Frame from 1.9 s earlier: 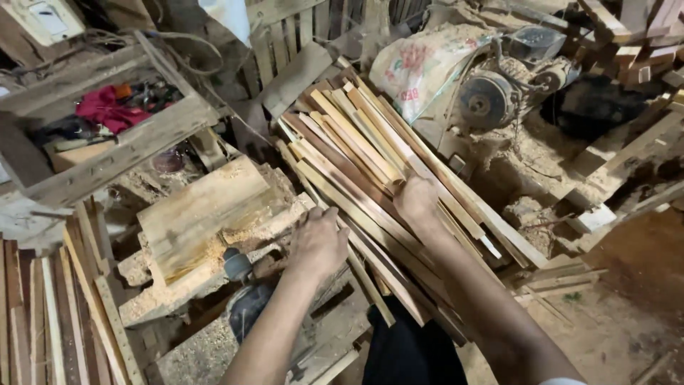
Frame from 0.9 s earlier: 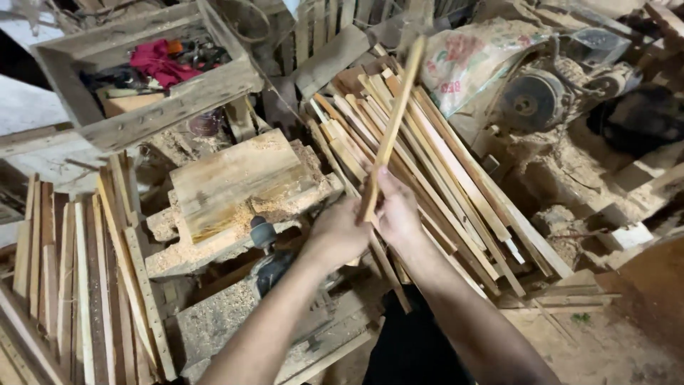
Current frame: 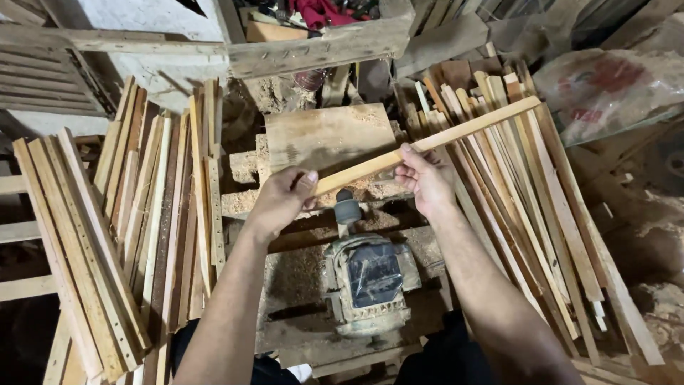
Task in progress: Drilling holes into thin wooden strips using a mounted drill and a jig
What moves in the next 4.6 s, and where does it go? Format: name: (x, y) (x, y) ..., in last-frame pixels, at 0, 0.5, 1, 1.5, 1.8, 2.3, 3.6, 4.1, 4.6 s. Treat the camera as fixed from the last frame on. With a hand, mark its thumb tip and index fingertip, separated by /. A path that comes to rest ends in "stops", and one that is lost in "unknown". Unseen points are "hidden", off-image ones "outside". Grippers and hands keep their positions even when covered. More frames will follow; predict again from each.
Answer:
pale yellow wooden strip: (413, 149) (417, 154) (437, 155) (496, 173) (475, 217) (480, 227) hidden hidden hidden
reddish-brown wooden strip: hidden hidden hidden hidden hidden (518, 235) (468, 175) (415, 153) (421, 151)
left hand: (310, 179)/(317, 183) (310, 162)/(315, 184) (364, 200)/(367, 206) (490, 242)/(477, 215) (491, 256)/(474, 225) (500, 249)/(486, 221) (373, 155)/(367, 136) (323, 170)/(323, 162) (326, 169)/(326, 160)
right hand: (403, 145)/(409, 157) (404, 138)/(411, 163) (438, 124)/(433, 139) (480, 144)/(476, 154) (478, 181)/(480, 187) (501, 200)/(514, 193) (444, 174)/(442, 164) (366, 166)/(367, 154) (356, 163)/(360, 157)

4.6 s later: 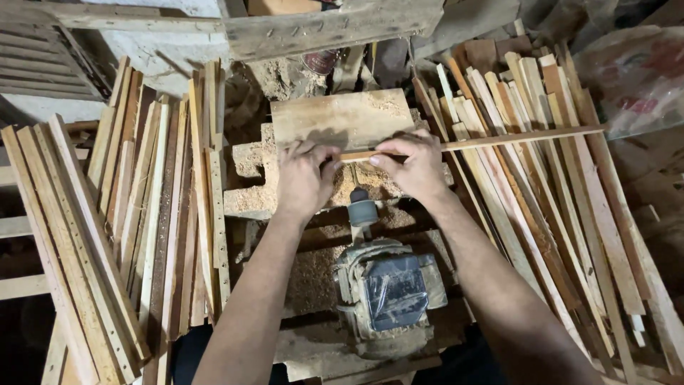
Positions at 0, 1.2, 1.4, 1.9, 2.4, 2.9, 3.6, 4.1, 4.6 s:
reddish-brown wooden strip: (449, 145) (451, 147) (451, 149) (448, 145) (445, 149) (442, 152) (435, 150) (432, 149) (427, 148)

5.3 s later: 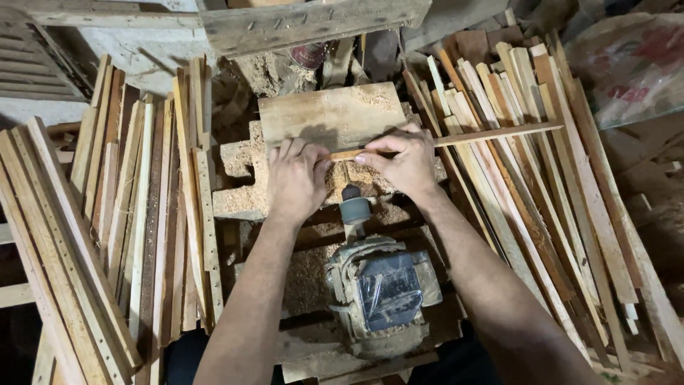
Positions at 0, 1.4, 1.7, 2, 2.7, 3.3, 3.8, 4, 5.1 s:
reddish-brown wooden strip: (416, 145) (412, 146) (412, 147) (408, 147) (398, 147) (398, 148) (384, 147) (383, 147) (370, 151)

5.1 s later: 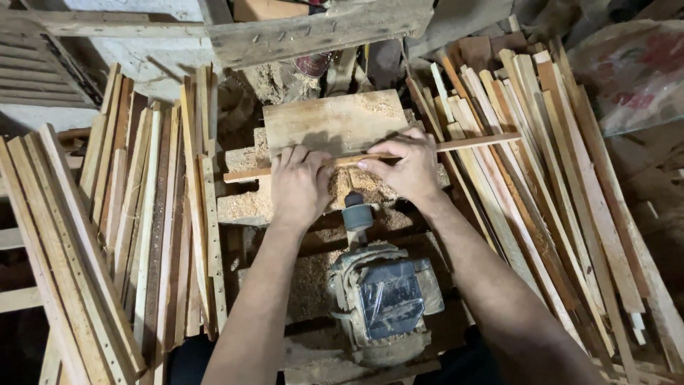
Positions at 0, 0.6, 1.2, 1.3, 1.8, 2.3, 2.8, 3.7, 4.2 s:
reddish-brown wooden strip: (373, 157) (371, 158) (359, 157) (359, 158) (356, 160) (355, 162) (340, 162) (326, 162) (325, 166)
left hand: (329, 172)/(327, 162) (327, 172)/(327, 165) (322, 169)/(322, 159) (329, 171)/(324, 160) (325, 174)/(322, 166) (326, 175)/(324, 166) (323, 171)/(323, 164) (315, 168)/(317, 162) (326, 171)/(324, 165)

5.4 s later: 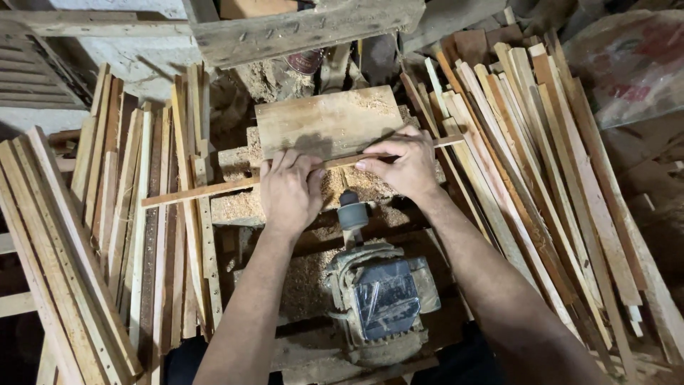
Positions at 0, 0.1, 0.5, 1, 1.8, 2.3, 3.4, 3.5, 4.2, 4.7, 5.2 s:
reddish-brown wooden strip: (303, 171) (304, 171) (290, 168) (287, 172) (271, 177) (269, 178) (249, 180) (244, 177) (240, 185) (226, 185) (225, 188)

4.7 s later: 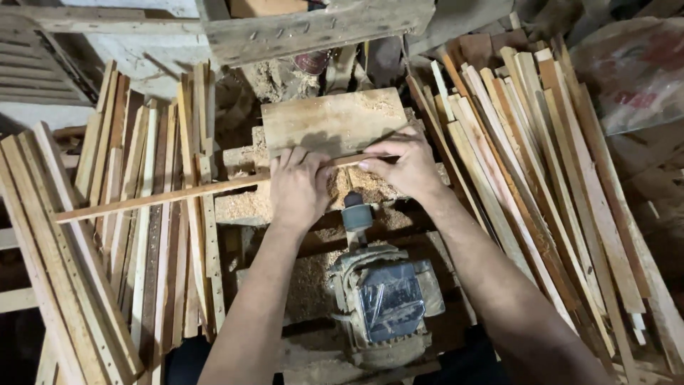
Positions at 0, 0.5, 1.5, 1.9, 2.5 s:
reddish-brown wooden strip: (231, 185) (230, 187) (216, 188) (204, 189) (198, 191)

